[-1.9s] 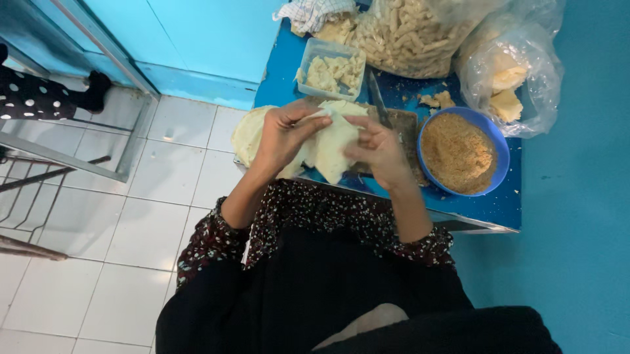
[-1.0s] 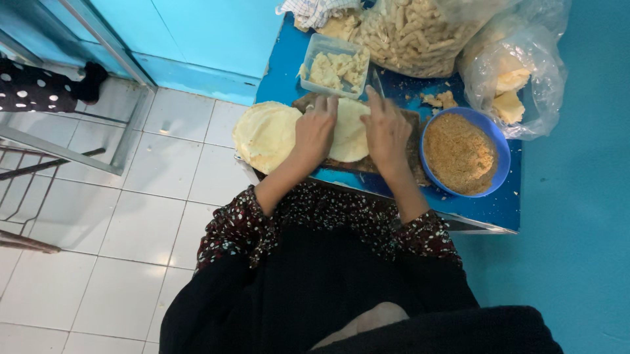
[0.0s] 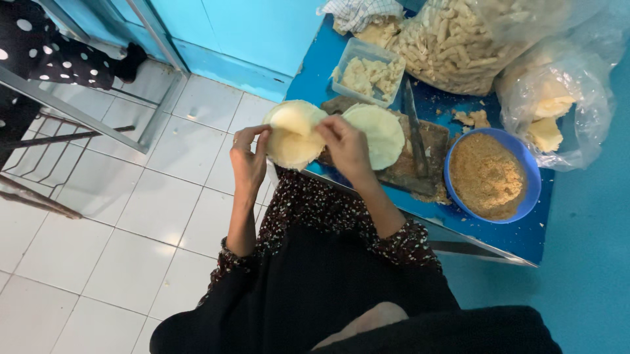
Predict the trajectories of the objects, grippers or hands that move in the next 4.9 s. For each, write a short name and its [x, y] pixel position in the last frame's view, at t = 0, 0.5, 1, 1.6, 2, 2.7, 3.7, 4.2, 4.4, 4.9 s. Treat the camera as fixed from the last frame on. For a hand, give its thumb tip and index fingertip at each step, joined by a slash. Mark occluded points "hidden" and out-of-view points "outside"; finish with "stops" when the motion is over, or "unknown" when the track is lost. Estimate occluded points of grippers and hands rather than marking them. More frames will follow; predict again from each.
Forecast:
torn pastry wrapper piece: hidden hidden hidden hidden [394, 190] [430, 178] [389, 104] [369, 117] stops
thin round pastry wrapper: [295, 128] [344, 131] [351, 163] [361, 179] [365, 196] [324, 163] [312, 157] stops
left hand: [267, 130]/[269, 125] [317, 151]/[316, 128] [338, 163]/[342, 142] [305, 160]/[358, 163] [345, 199]/[358, 170] [317, 154]/[314, 117] [359, 98]/[359, 94] [345, 125]/[345, 123] [342, 126]/[343, 125] [352, 118]/[351, 110]
right hand: [318, 130]/[319, 127] [344, 148]/[341, 136] [366, 172]/[371, 162] [375, 184]/[380, 169] [390, 178]/[396, 174] [448, 165]/[444, 159] [398, 117]/[408, 110] [385, 134]/[387, 129] [387, 134]/[387, 133] [382, 126]/[392, 122]

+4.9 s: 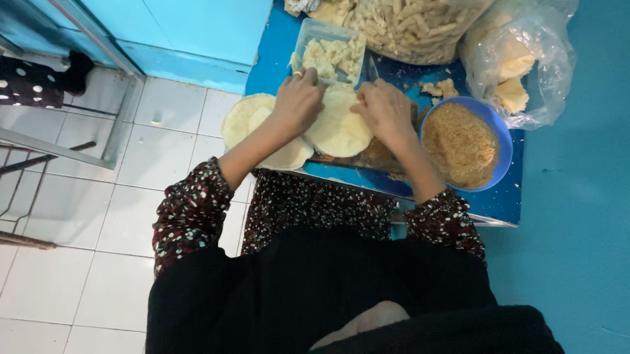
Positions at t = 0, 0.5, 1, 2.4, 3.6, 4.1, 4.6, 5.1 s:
thin round pastry wrapper: [287, 153] [287, 153] [287, 153] [343, 151] [335, 177] [330, 180] [339, 169] [346, 175]
left hand: [322, 103]/[320, 94] [320, 96]/[324, 87] [318, 125]/[316, 119] [311, 147]/[326, 139] [326, 169]/[335, 170] [326, 172]/[332, 170] [335, 180]/[331, 177] [328, 185]/[329, 185]
right hand: [353, 106]/[362, 101] [355, 103]/[360, 97] [350, 100]/[358, 95] [373, 128]/[367, 123] [332, 184]/[338, 153] [337, 188]/[338, 171] [341, 187]/[349, 174] [367, 169]/[365, 168]

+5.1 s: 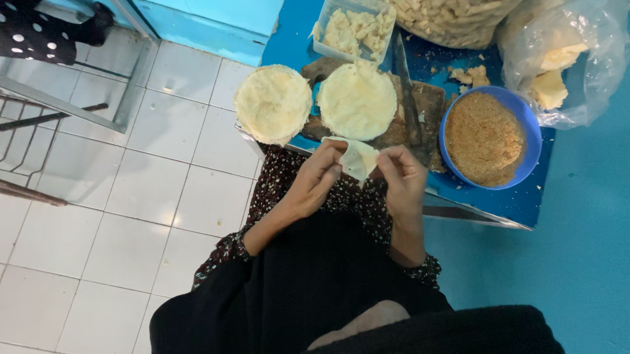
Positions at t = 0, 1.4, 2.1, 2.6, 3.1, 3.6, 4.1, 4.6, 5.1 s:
thin round pastry wrapper: [358, 160] [367, 167] [353, 101] [356, 101] [359, 82] [359, 82] hidden hidden hidden
thin round pastry wrapper: hidden [329, 160] [233, 141] [248, 140] [331, 147] [358, 92] [357, 99] stops
stack of round pastry wrappers: [273, 103] [273, 103] [273, 103] [273, 103] [273, 103] [273, 103] [273, 103] [278, 102] [322, 130]
left hand: [338, 168]/[339, 168] [314, 133]/[315, 135] [212, 126]/[216, 129] [230, 124]/[235, 123] [333, 98]/[342, 114] [336, 111]/[348, 106] [335, 134]/[344, 115] [261, 94]/[250, 86] [311, 110]/[320, 106]
right hand: [380, 156]/[378, 155] [387, 149]/[383, 143] [372, 90]/[379, 66] [375, 95]/[383, 70] [358, 128]/[351, 84] [387, 106]/[382, 101] [389, 130]/[379, 119] [368, 148]/[362, 141] [331, 148]/[340, 128]

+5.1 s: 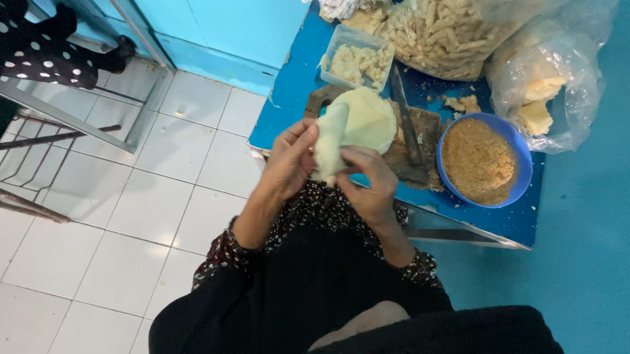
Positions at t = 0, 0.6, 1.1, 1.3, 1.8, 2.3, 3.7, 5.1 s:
stack of round pastry wrappers: [330, 144] [357, 160] [369, 185] [350, 178] [333, 183] [342, 192] [319, 182] [250, 160]
thin round pastry wrapper: hidden hidden hidden hidden hidden hidden [365, 191] [364, 125]
left hand: [317, 132]/[325, 129] [344, 175]/[338, 160] [325, 161]/[337, 159] [326, 162]/[330, 157] [306, 157]/[320, 155] [329, 178]/[340, 178] [297, 177]/[302, 163] [235, 159]/[237, 146]
right hand: [335, 168]/[343, 149] [371, 168]/[366, 156] [385, 164]/[363, 155] [375, 160]/[363, 142] [357, 173]/[357, 171] [347, 187]/[350, 177] [375, 206]/[372, 173] [368, 154]/[371, 149]

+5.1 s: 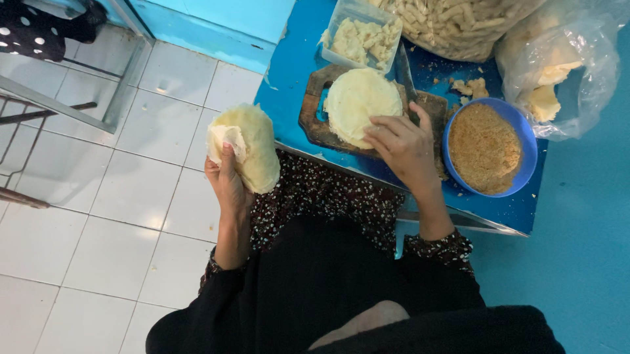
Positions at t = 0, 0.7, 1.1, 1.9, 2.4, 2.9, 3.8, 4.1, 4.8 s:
stack of round pastry wrappers: [246, 148] [247, 146] [315, 152] [333, 147] [331, 158] [341, 168] [340, 168] [323, 155] [305, 161]
torn thin pastry wrapper: hidden hidden hidden hidden hidden hidden hidden [365, 158] [346, 194]
left hand: [227, 143]/[228, 128] [230, 139]/[235, 125] [303, 142]/[314, 134] [330, 164]/[335, 151] [318, 150]/[326, 148] [330, 163]/[329, 147] [343, 181]/[339, 160] [307, 155]/[318, 145] [278, 154]/[293, 140]
right hand: [367, 138]/[370, 133] [370, 143]/[371, 139] [332, 164]/[343, 135] [344, 158]/[349, 142] [359, 163]/[364, 152] [357, 161]/[370, 148] [349, 164]/[359, 148] [374, 156]/[380, 151] [359, 199]/[337, 161]

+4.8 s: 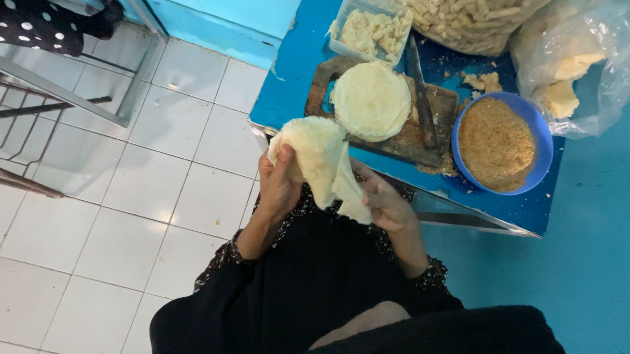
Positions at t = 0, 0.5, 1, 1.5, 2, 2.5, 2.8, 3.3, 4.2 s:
stack of round pastry wrappers: [311, 155] [242, 135] [249, 135] [249, 136] [253, 135] [258, 134] [256, 134] [257, 133] [316, 120]
torn thin pastry wrapper: [351, 191] [433, 139] [371, 97] [371, 101] [372, 100] [368, 101] [368, 101] [374, 100] [376, 96]
left hand: [284, 148]/[300, 135] [209, 134]/[222, 118] [227, 134]/[237, 122] [226, 135]/[235, 122] [229, 133]/[236, 120] [233, 132]/[243, 120] [231, 132]/[240, 120] [232, 132]/[243, 119] [280, 115]/[312, 104]
right hand: [365, 196]/[344, 158] [448, 138]/[455, 102] [383, 126]/[359, 101] [402, 119]/[396, 113] [396, 93]/[408, 90] [369, 85]/[372, 77] [366, 78]/[370, 75] [407, 75]/[400, 65] [330, 160]/[329, 144]

